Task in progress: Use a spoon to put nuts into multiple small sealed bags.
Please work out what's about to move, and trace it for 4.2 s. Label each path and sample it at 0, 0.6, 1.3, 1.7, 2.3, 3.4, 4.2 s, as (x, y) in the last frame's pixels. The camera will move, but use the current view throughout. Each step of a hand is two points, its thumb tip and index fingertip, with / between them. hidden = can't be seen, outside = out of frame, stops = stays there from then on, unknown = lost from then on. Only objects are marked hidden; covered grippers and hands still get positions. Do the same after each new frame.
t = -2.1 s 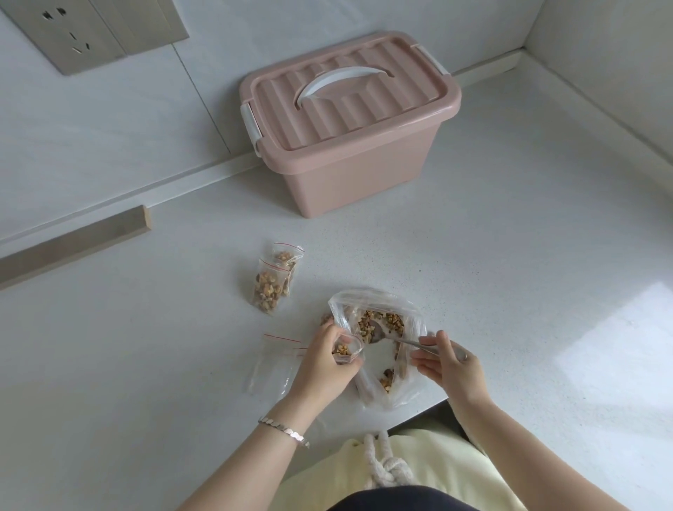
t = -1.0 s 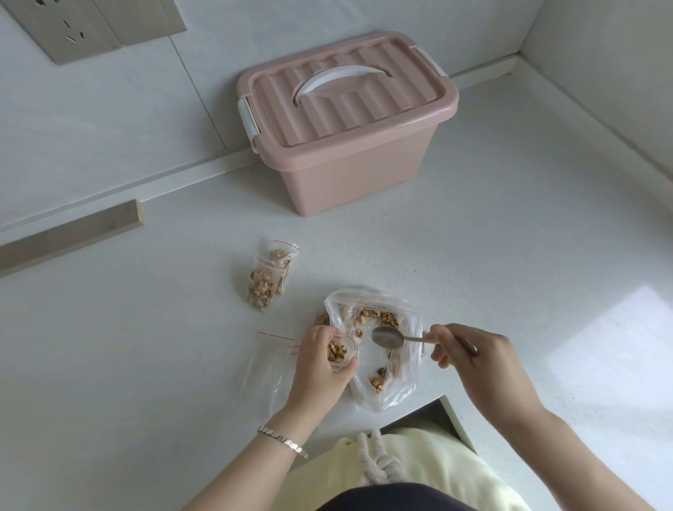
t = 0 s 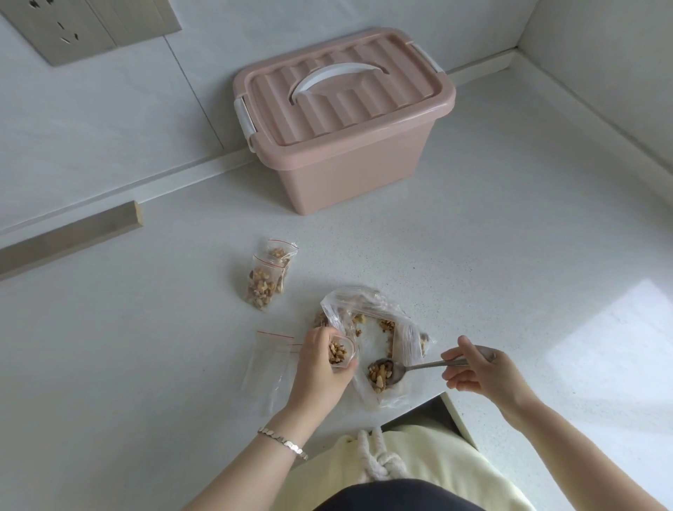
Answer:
metal spoon: (425, 366) (401, 337) (406, 341) (427, 348) (428, 351) (418, 359) hidden
small clear zip bag with red seal: (339, 353) (341, 343) (338, 345) (262, 318) (246, 300) stops
small clear zip bag with red seal: hidden hidden hidden (308, 375) (308, 375) (344, 330) (383, 344)
left hand: (355, 356)/(343, 335) (357, 347)/(341, 328) (357, 346)/(343, 332) (277, 303)/(263, 308) (260, 327)/(240, 313) (327, 322)/(326, 313) (361, 334)/(360, 322)
right hand: (455, 339)/(439, 362) (443, 322)/(418, 340) (450, 327)/(422, 343) (475, 328)/(444, 348) (473, 332)/(445, 351) (447, 350)/(432, 359) (390, 341)/(391, 347)

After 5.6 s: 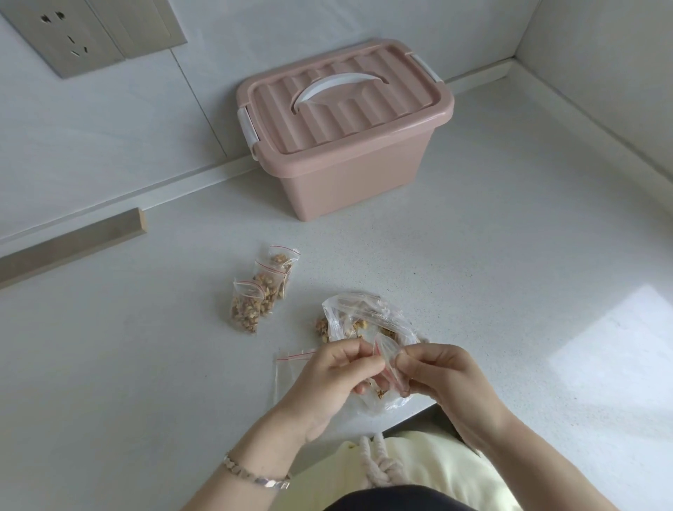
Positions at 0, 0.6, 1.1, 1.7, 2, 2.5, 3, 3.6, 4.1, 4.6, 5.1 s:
metal spoon: hidden hidden (418, 359) (412, 361) (410, 362) (412, 357) (412, 357) (404, 347) (406, 336) (410, 359) (423, 332)
small clear zip bag with red seal: (385, 369) (380, 364) (373, 376) (340, 373) (322, 376) (327, 375) (321, 375) (341, 365) (335, 369) (336, 365) (349, 349)
left hand: (391, 362)/(390, 374) (410, 398)/(373, 308) (397, 388)/(378, 345) (362, 377)/(346, 356) (339, 379)/(329, 356) (347, 378)/(336, 354) (344, 377)/(334, 360) (360, 366)/(349, 350) (353, 369)/(342, 355) (353, 366)/(345, 351) (368, 350)/(352, 334)
right hand: (389, 360)/(392, 383) (391, 359)/(391, 367) (381, 376)/(388, 380) (440, 361)/(444, 333) (453, 363)/(449, 347) (442, 353)/(441, 358) (460, 333)/(437, 351) (443, 333)/(424, 344) (434, 338)/(418, 339) (451, 348)/(430, 358) (482, 326)/(451, 334)

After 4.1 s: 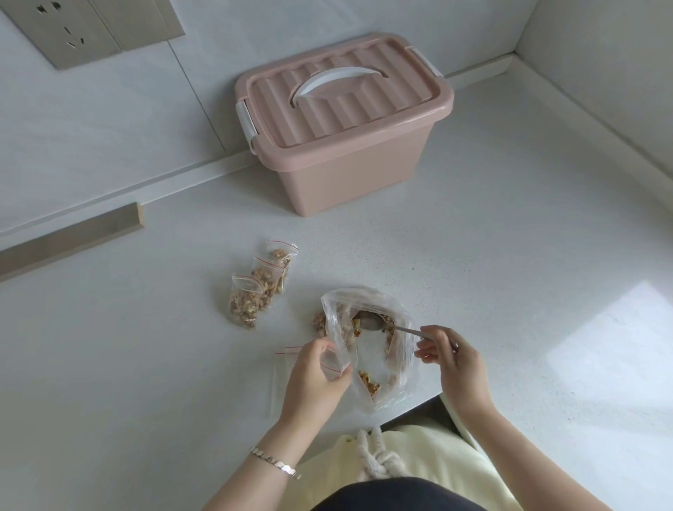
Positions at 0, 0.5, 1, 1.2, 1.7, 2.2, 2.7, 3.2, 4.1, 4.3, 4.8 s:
metal spoon: (404, 330) (408, 353) (421, 326) (412, 329) (416, 339) (427, 350) (412, 377) (416, 368) (427, 326) (425, 330) (401, 319)
small clear zip bag with red seal: (333, 363) (334, 359) (348, 343) (351, 335) (352, 337) (339, 358) (342, 365) (331, 359) (339, 352) (341, 351) (339, 345)
left hand: (351, 363)/(341, 349) (351, 360)/(343, 345) (366, 344)/(350, 328) (370, 331)/(351, 323) (366, 340)/(353, 318) (355, 362)/(343, 350) (360, 364)/(348, 358) (345, 358)/(332, 342) (352, 354)/(339, 340) (352, 354)/(341, 336) (354, 347)/(342, 332)
right hand: (432, 332)/(416, 333) (449, 342)/(428, 352) (480, 320)/(449, 328) (471, 328)/(439, 334) (469, 332)/(436, 342) (454, 340)/(439, 352) (438, 351)/(427, 371) (457, 349)/(436, 365) (458, 316)/(441, 328) (450, 336)/(434, 338) (431, 329)/(414, 328)

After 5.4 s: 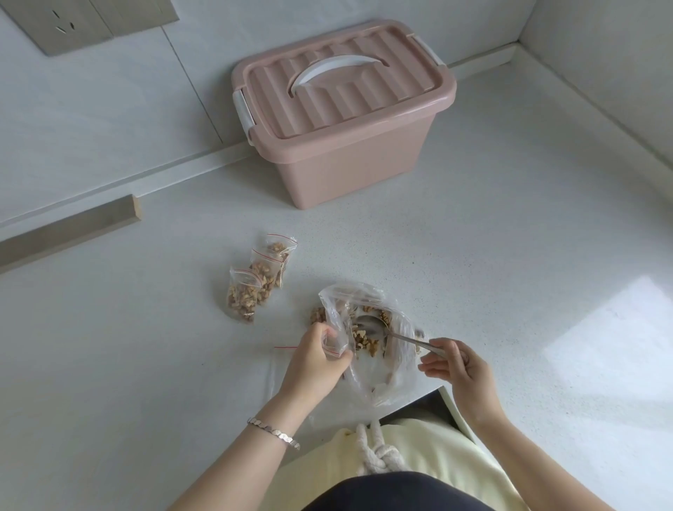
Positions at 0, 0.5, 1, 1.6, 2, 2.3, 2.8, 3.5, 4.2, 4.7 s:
metal spoon: (406, 338) (411, 353) (414, 322) (419, 325) (417, 357) (401, 367) (427, 337) (431, 330) (397, 342) (419, 348)
small clear zip bag with red seal: (334, 346) (331, 347) (340, 340) (334, 346) (333, 358) (333, 360) (332, 354) stops
left hand: (350, 346)/(341, 336) (348, 348)/(338, 334) (354, 340)/(342, 324) (345, 347)/(337, 332) (344, 365)/(340, 346) (345, 362)/(340, 345) (342, 362)/(339, 338) (345, 358)/(339, 340) stops
right hand: (446, 342)/(426, 346) (450, 344)/(429, 354) (469, 306)/(439, 322) (452, 316)/(437, 332) (451, 345)/(434, 360) (432, 353)/(414, 367) (482, 319)/(454, 336) (464, 322)/(446, 332) (426, 333)/(407, 342) (462, 340)/(438, 349)

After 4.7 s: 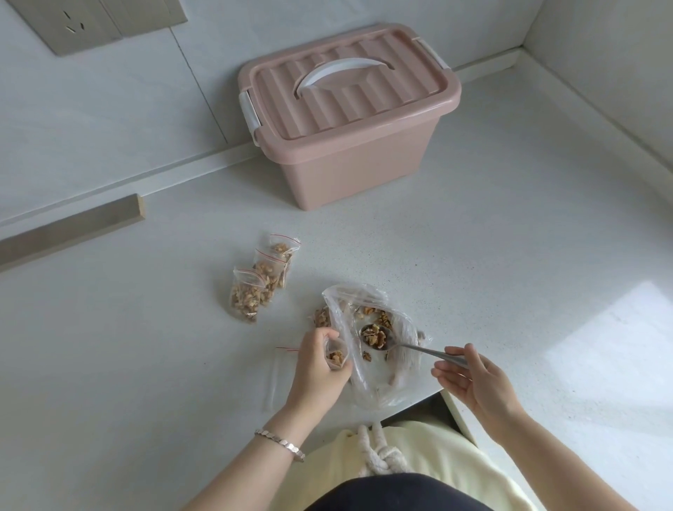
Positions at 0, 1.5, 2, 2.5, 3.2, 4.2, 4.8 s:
metal spoon: (422, 350) (408, 357) (402, 329) (388, 340) (417, 330) (410, 315) (396, 343)
right hand: (465, 342)/(441, 351) (443, 345)/(425, 357) (441, 326)/(420, 333) (416, 331)/(397, 341) (471, 316)/(443, 331) (435, 327)/(419, 325) (428, 334)/(407, 344)

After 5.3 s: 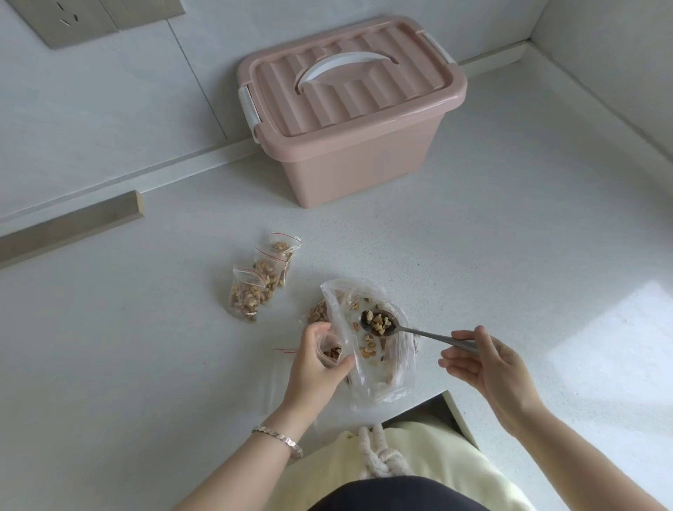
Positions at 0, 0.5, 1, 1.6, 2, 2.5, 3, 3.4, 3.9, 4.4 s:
metal spoon: (425, 334) (390, 345) (424, 329) (430, 338) (409, 362) (425, 346) (386, 341) (433, 336) (407, 347) (390, 329)
left hand: (353, 356)/(333, 327) (360, 353)/(348, 335) (357, 355)/(344, 336) (360, 355)/(345, 337) (356, 353)/(344, 338) (354, 355)/(343, 339) (355, 347)/(337, 325) (350, 351)/(337, 337) stops
right hand: (476, 327)/(447, 337) (420, 336)/(400, 349) (452, 337)/(432, 336) (464, 348)/(444, 350) (442, 361)/(422, 368) (476, 339)/(450, 350) (426, 341)/(404, 346) (466, 335)/(448, 344) (448, 337)/(425, 349) (419, 324)/(399, 332)

